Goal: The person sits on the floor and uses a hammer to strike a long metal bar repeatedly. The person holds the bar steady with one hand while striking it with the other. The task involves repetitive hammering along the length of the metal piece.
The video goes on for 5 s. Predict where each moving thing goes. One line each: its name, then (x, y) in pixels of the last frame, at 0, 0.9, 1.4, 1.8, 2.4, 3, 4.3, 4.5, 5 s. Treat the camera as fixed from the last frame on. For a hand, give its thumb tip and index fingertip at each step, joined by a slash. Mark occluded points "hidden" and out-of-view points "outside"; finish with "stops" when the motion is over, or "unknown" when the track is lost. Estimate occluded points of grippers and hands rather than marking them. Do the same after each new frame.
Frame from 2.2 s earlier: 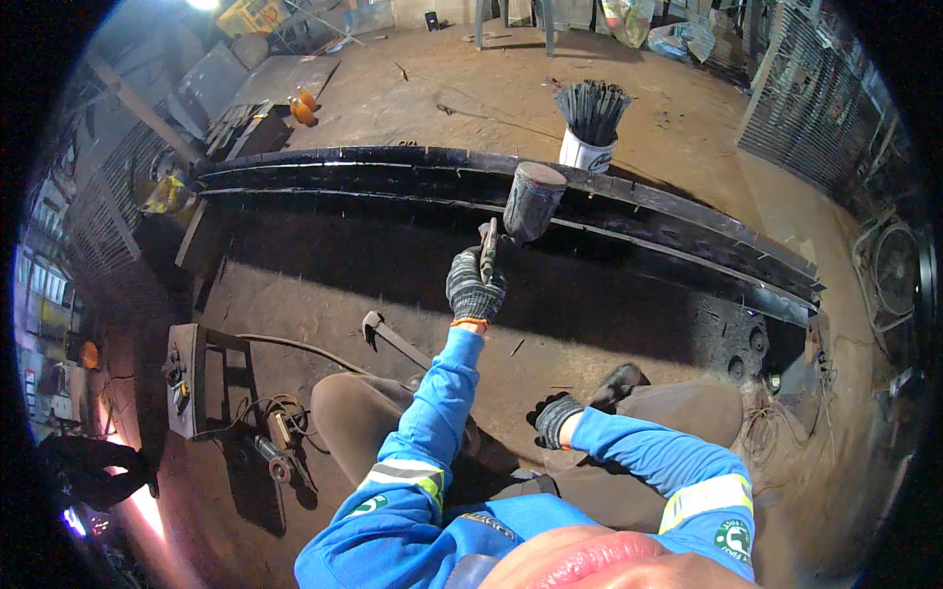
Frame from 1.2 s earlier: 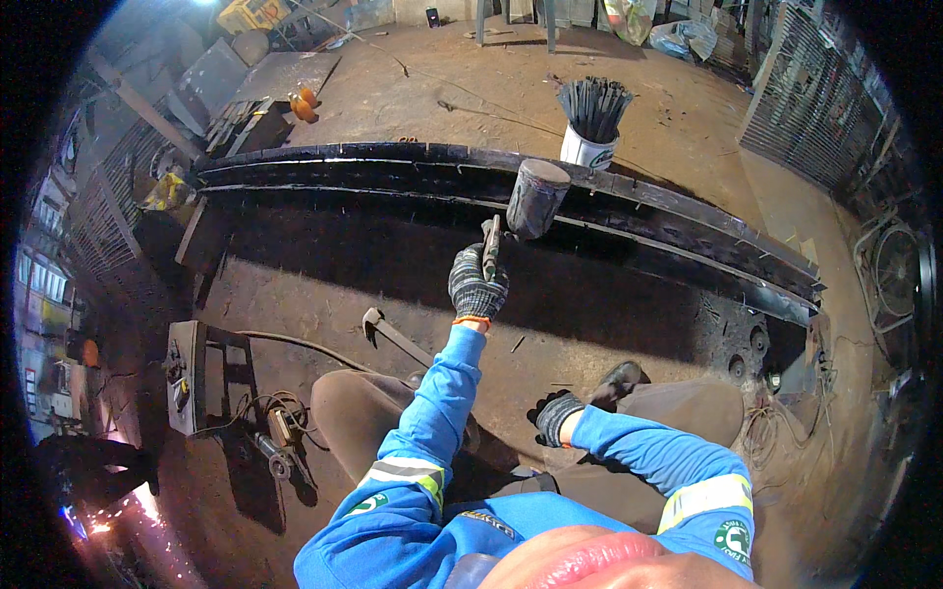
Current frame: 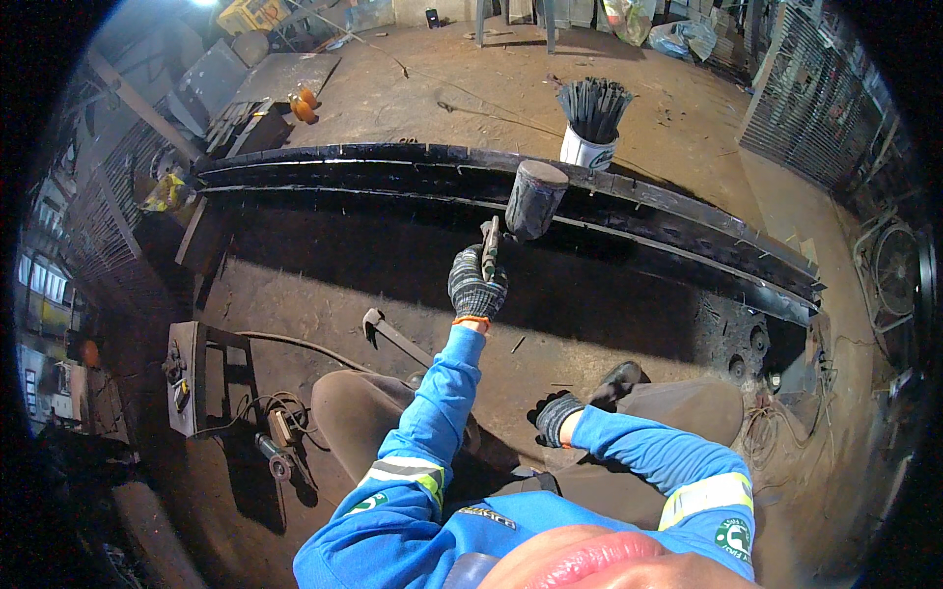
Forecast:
paint spray gun with cup: (520, 218) (421, 160) (384, 158) (425, 160) (525, 165) (578, 173) (544, 174) (563, 186) (581, 186)
left hand: (497, 270)/(481, 249) (391, 202)/(395, 183) (370, 216)/(371, 214) (387, 213)/(395, 211) (462, 204)/(473, 208) (518, 198)/(522, 188) (492, 194)/(496, 188) (497, 186)/(502, 178) (507, 215)/(517, 216)

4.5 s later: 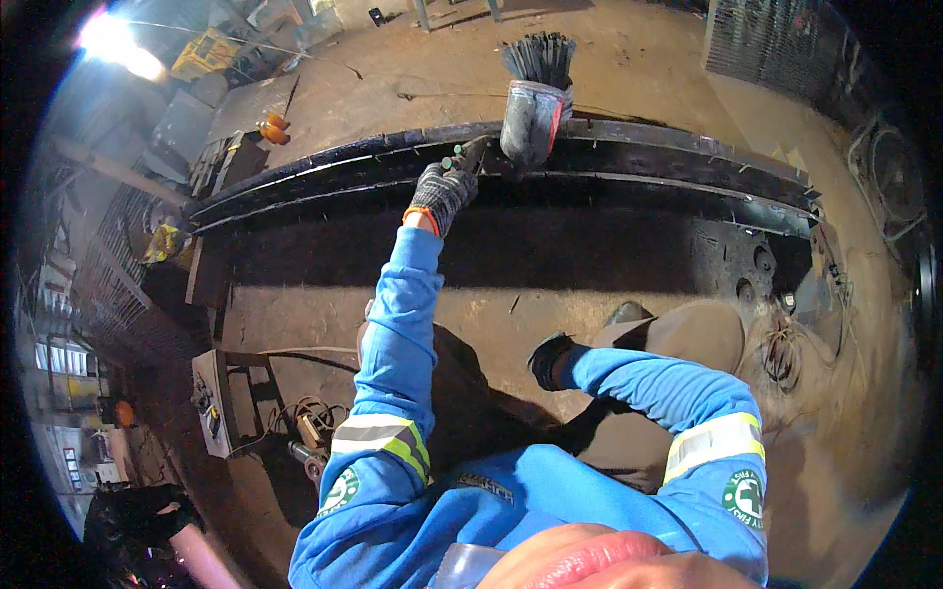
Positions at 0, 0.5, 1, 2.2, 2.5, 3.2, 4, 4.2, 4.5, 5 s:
paint spray gun with cup: (513, 140) (529, 136) (482, 135) (391, 143) (372, 144) (358, 144) (416, 131) (401, 132) (374, 134) (407, 127)
left hand: (450, 154)/(454, 146) (465, 178)/(475, 178) (439, 164)/(444, 162) (355, 180)/(359, 176) (348, 186)/(344, 186) (346, 185)/(336, 189) (376, 178)/(379, 167) (375, 172)/(376, 164) (356, 166)/(358, 170) (388, 146)/(375, 140)

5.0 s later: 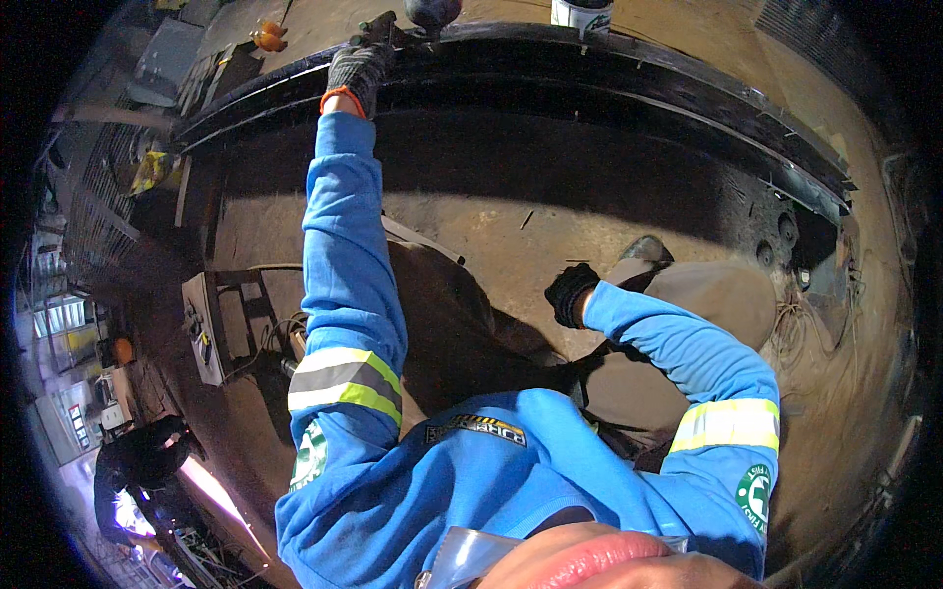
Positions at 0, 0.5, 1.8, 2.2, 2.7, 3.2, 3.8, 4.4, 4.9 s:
paint spray gun with cup: (415, 21) (479, 12) (417, 16) (391, 24) (495, 2) (588, 11) (564, 16) (615, 41) (626, 42)
left hand: (392, 40)/(377, 34) (434, 45)/(441, 14) (385, 44)/(383, 55) (369, 60)/(360, 79) (452, 37)/(449, 27) (543, 35)/(535, 32) (496, 42)/(494, 25) (567, 52)/(564, 36) (563, 48)/(556, 46)

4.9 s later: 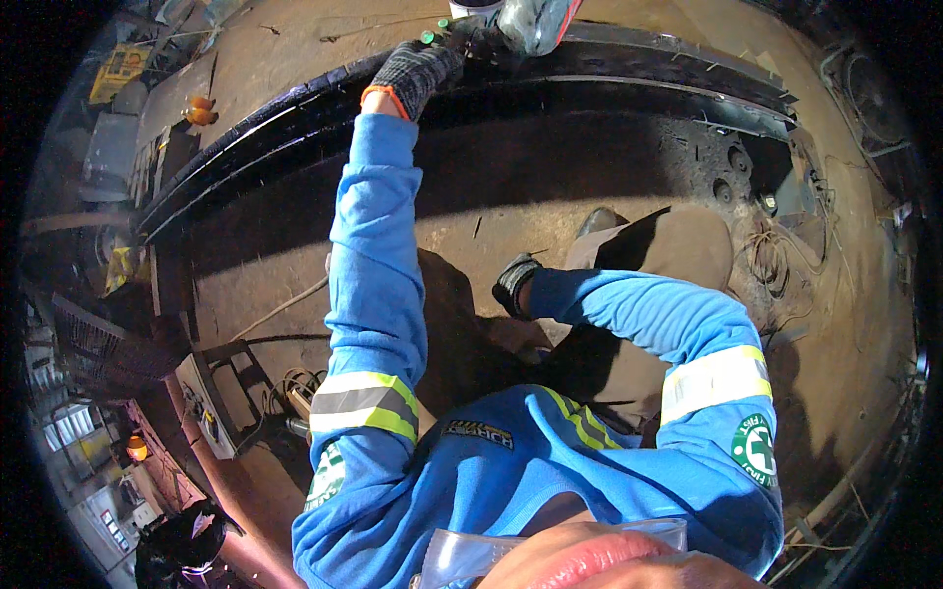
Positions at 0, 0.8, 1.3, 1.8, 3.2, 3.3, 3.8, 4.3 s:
paint spray gun with cup: (516, 31) (418, 52) (289, 88) (275, 84) (274, 92) (251, 120) (234, 303) (254, 423)
left hand: (457, 55)/(452, 55) (382, 83)/(388, 67) (276, 123)/(267, 134) (268, 118)/(265, 128) (276, 147)/(266, 149) (262, 164)/(252, 172) (170, 340)/(161, 342) (296, 440)/(280, 442)
right hand: (523, 310)/(516, 303) (515, 299)/(512, 297) (517, 299)/(508, 290) (483, 308)/(473, 295) (465, 267)/(460, 236) (460, 263)/(450, 232) (450, 249)/(428, 210) (457, 236)/(453, 203)

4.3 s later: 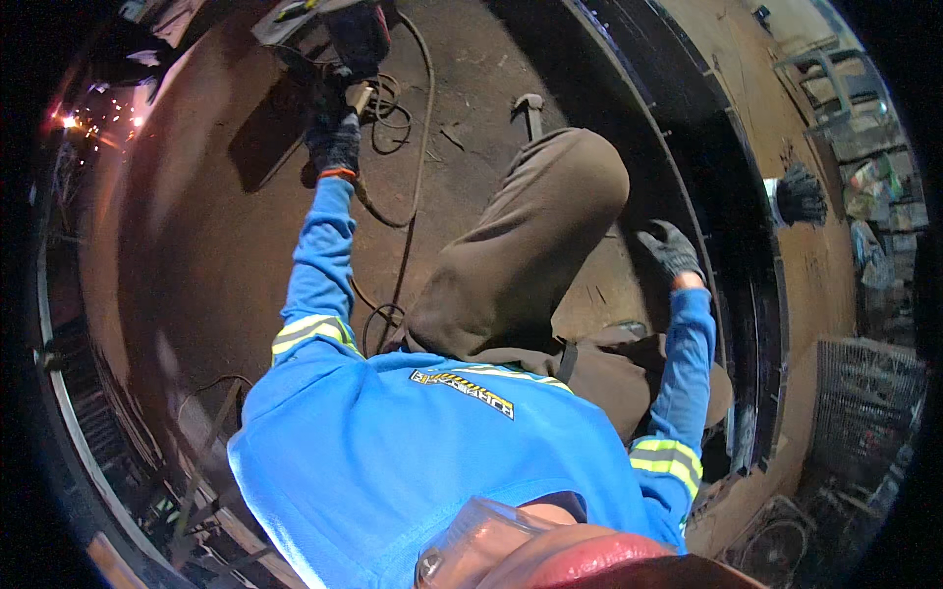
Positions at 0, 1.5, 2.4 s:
paint spray gun with cup: (355, 56) (521, 114) (530, 107)
metal-handled hammer: (532, 119) (540, 156) hidden
left hand: (349, 111)/(339, 92) (511, 149)/(499, 128) (519, 141)/(507, 120)
right hand: (639, 235)/(654, 221) (536, 210)/(552, 202) (695, 320)/(697, 318)

